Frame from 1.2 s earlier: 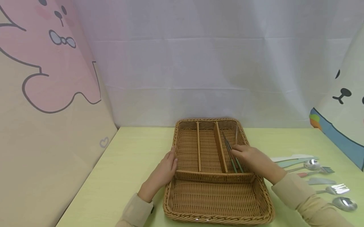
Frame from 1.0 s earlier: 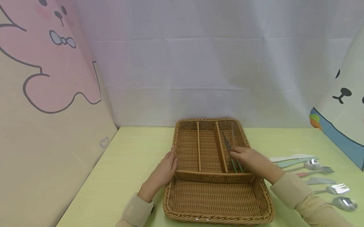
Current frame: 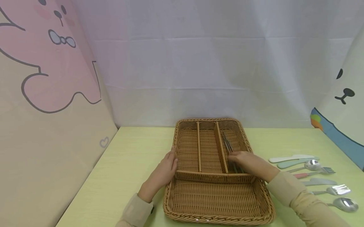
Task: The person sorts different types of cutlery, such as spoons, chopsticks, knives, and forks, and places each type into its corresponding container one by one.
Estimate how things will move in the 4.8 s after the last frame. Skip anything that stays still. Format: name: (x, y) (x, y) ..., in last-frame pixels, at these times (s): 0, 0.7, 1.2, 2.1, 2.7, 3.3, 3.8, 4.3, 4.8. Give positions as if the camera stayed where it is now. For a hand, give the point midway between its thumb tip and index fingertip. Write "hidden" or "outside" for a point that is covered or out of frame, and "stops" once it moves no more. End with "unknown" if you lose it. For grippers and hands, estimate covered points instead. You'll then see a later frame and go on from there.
white plastic knife: (292, 158) (292, 158) (292, 158) (292, 158) (292, 158) (291, 156) (292, 156) (291, 154) (289, 150)
right hand: (230, 163) (230, 165) (235, 159) (255, 146) (272, 155) (279, 162) (277, 159) (277, 161) (277, 153)

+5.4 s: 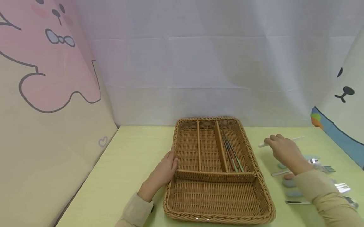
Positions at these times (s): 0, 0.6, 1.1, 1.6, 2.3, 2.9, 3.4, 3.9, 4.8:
white plastic knife: (282, 141) (261, 137) (244, 140) (229, 145) (217, 151) (216, 152) (216, 153) stops
right hand: (270, 146) (251, 144) (236, 149) (224, 156) (216, 163) (218, 163) (219, 166) (219, 166) (226, 154)

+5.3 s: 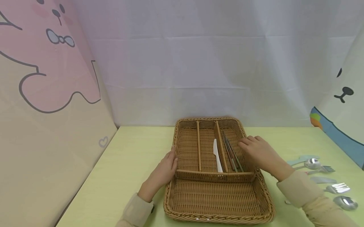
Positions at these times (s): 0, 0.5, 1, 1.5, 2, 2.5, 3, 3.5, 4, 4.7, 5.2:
mint green plastic knife: (299, 160) (299, 160) (299, 160) (299, 160) (297, 160) (297, 159) (299, 160) (298, 158) (295, 153) (286, 144) (275, 139)
right hand: (242, 148) (260, 149) unknown

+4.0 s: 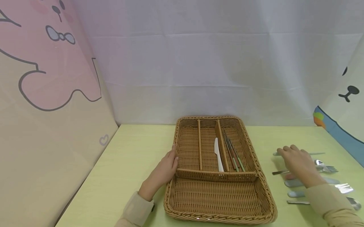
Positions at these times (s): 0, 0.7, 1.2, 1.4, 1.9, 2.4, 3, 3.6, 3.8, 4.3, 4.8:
mint green plastic knife: (299, 154) (291, 144) (279, 140) (274, 139) (264, 138) (252, 138) (234, 145) (224, 146) (222, 147) (218, 149) (218, 152)
right hand: (282, 159) (275, 148) (266, 143) (261, 143) (250, 143) (241, 145) (227, 152) (219, 157) (217, 159) (217, 160) (219, 163)

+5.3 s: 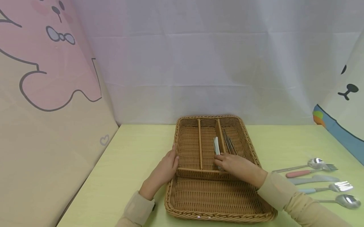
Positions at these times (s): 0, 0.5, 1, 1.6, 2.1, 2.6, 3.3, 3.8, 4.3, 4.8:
right hand: (220, 163) (220, 166) (222, 164) (236, 153) (253, 149) (269, 155) (284, 172) (287, 174) stops

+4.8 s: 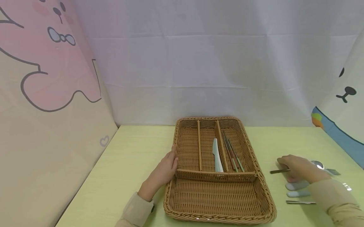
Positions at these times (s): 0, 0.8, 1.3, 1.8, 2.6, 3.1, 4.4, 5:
steel spoon: (299, 168) (297, 166) (295, 163) (289, 155) (270, 150) (256, 153) (230, 186) (228, 190)
right hand: (286, 174) (281, 168) (281, 166) (276, 158) (259, 152) (245, 156) (220, 186) (221, 191)

